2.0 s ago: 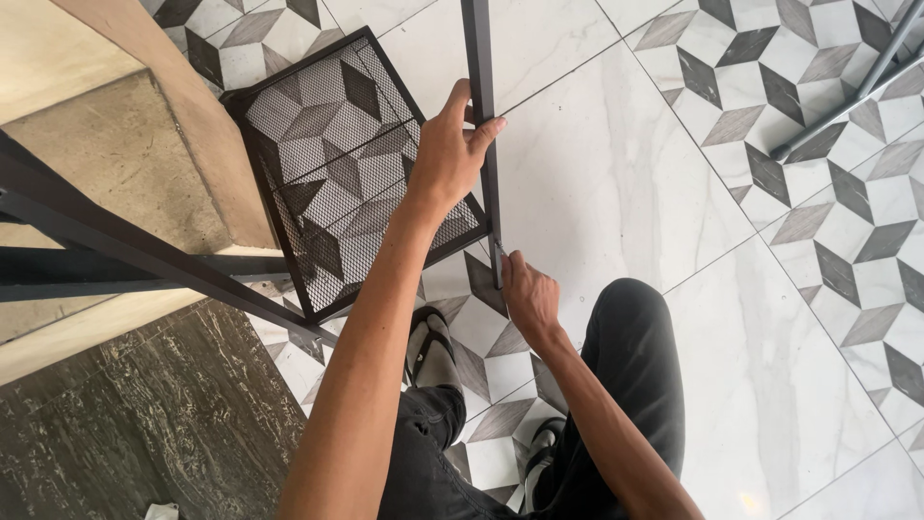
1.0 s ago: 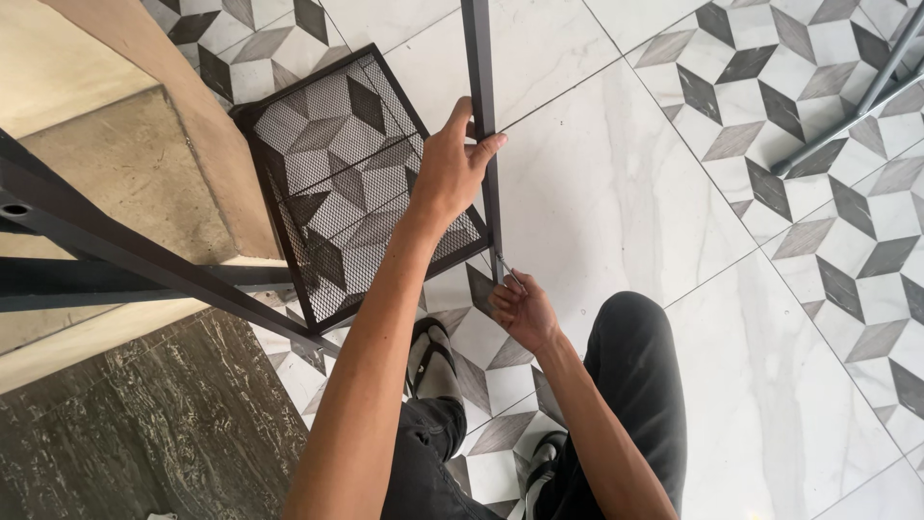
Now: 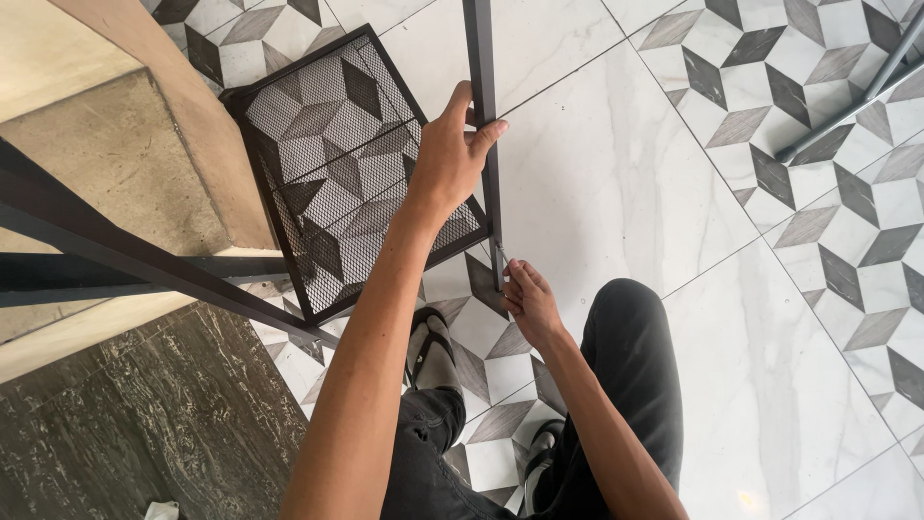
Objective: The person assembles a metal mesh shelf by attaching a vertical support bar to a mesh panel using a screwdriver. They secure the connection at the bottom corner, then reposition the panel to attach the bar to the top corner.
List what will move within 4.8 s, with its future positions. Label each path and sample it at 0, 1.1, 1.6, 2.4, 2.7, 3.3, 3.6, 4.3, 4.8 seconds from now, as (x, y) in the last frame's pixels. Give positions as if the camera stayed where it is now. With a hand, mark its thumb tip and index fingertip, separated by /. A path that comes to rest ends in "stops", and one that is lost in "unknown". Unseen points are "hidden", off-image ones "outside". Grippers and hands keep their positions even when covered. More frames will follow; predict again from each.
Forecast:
right hand: (517, 260)/(510, 275) (513, 258)/(507, 273) (514, 260)/(509, 275) (504, 264)/(502, 281) (501, 254)/(495, 274) (514, 256)/(503, 277) (510, 254)/(503, 279) (492, 264)/(508, 272) (498, 257)/(501, 277)

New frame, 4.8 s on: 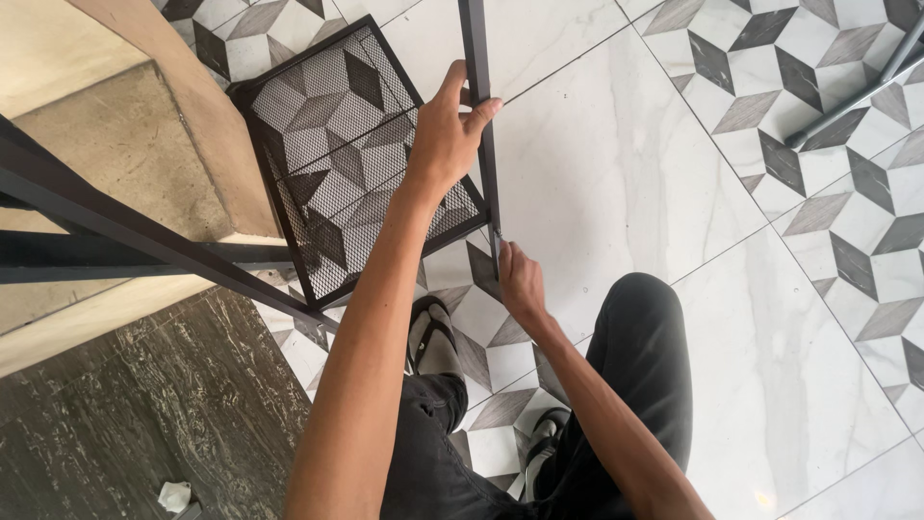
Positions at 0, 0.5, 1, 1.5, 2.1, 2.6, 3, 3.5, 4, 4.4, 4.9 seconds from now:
long black metal support bar: (479, 87) (479, 89) (477, 83) (480, 80) (479, 85) (471, 83) (477, 89) (508, 101) (499, 176) (520, 197) (558, 172)
small silver hex key: (498, 237) (497, 243) (499, 238) (501, 240) (497, 241) (505, 238) (500, 253) (534, 260) (553, 290) (587, 287) (643, 268)
black mesh shelf panel with leg: (357, 160) (357, 160) (357, 160) (357, 160) (357, 160) (359, 156) (356, 150) (340, 133) stops
left hand: (499, 97)/(479, 73) (497, 97)/(479, 73) (498, 93)/(479, 72) (499, 94)/(481, 74) (499, 95)/(480, 72) (493, 95)/(475, 73) (497, 98)/(479, 84) (529, 97)/(506, 92) (510, 76)/(497, 74) (510, 79)/(504, 84) (580, 99)/(571, 84)
right hand: (501, 242)/(504, 263) (505, 237)/(503, 260) (512, 240)/(499, 257) (502, 246)/(508, 261) (499, 247)/(502, 268) (516, 236)/(516, 262) (516, 249)/(511, 267) (512, 270)/(509, 272) (524, 292)/(521, 301) (563, 282)/(555, 298) (599, 256)/(598, 276)

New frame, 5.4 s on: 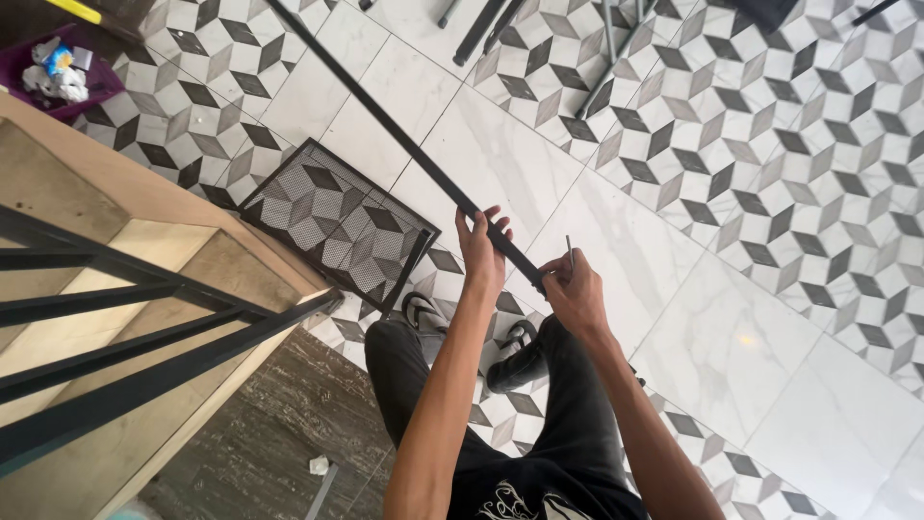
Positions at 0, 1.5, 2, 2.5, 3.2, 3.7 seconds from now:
long black metal support bar: (448, 188) (733, 40) (663, 33) (617, 32) outside outside
small silver hex key: (569, 251) (739, 115) (701, 79) (673, 22) outside (526, 82)
left hand: (479, 214)/(467, 200) (635, 196)/(621, 165) (606, 159)/(597, 121) (594, 123)/(604, 71) (536, 50)/(532, 45) (525, 59)/(523, 61)
right hand: (552, 274)/(559, 271) (695, 118)/(712, 130) (665, 83)/(678, 95) (641, 30)/(644, 36) outside (533, 75)/(519, 91)

